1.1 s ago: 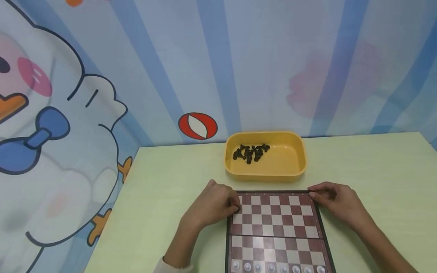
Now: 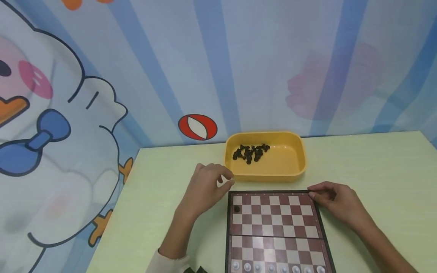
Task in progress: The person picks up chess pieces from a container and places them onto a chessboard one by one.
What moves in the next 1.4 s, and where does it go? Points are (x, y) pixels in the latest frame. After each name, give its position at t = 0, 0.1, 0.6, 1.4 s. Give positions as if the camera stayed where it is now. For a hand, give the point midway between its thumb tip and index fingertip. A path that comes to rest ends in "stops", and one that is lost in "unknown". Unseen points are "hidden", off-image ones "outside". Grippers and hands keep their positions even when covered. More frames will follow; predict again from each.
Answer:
left hand: (232, 177) (231, 172) (229, 155) (235, 146)

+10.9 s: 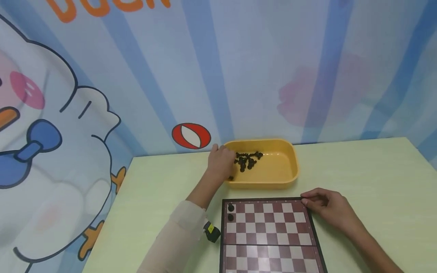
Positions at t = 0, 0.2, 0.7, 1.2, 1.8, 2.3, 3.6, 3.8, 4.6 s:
black chess pawn: hidden hidden hidden hidden hidden (239, 168) (242, 197) (243, 199) (242, 213)
left hand: (228, 161) (227, 162) (228, 161) (230, 159) (236, 160) (238, 166) (242, 190) (242, 194) (241, 205)

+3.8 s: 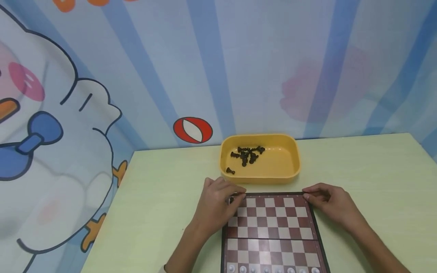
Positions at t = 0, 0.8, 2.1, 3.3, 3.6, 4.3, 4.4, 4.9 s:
black chess pawn: (244, 194) (243, 208) stops
left hand: (243, 189) (242, 201) (242, 202) (228, 179) (228, 165) (237, 156) (237, 157) (236, 154)

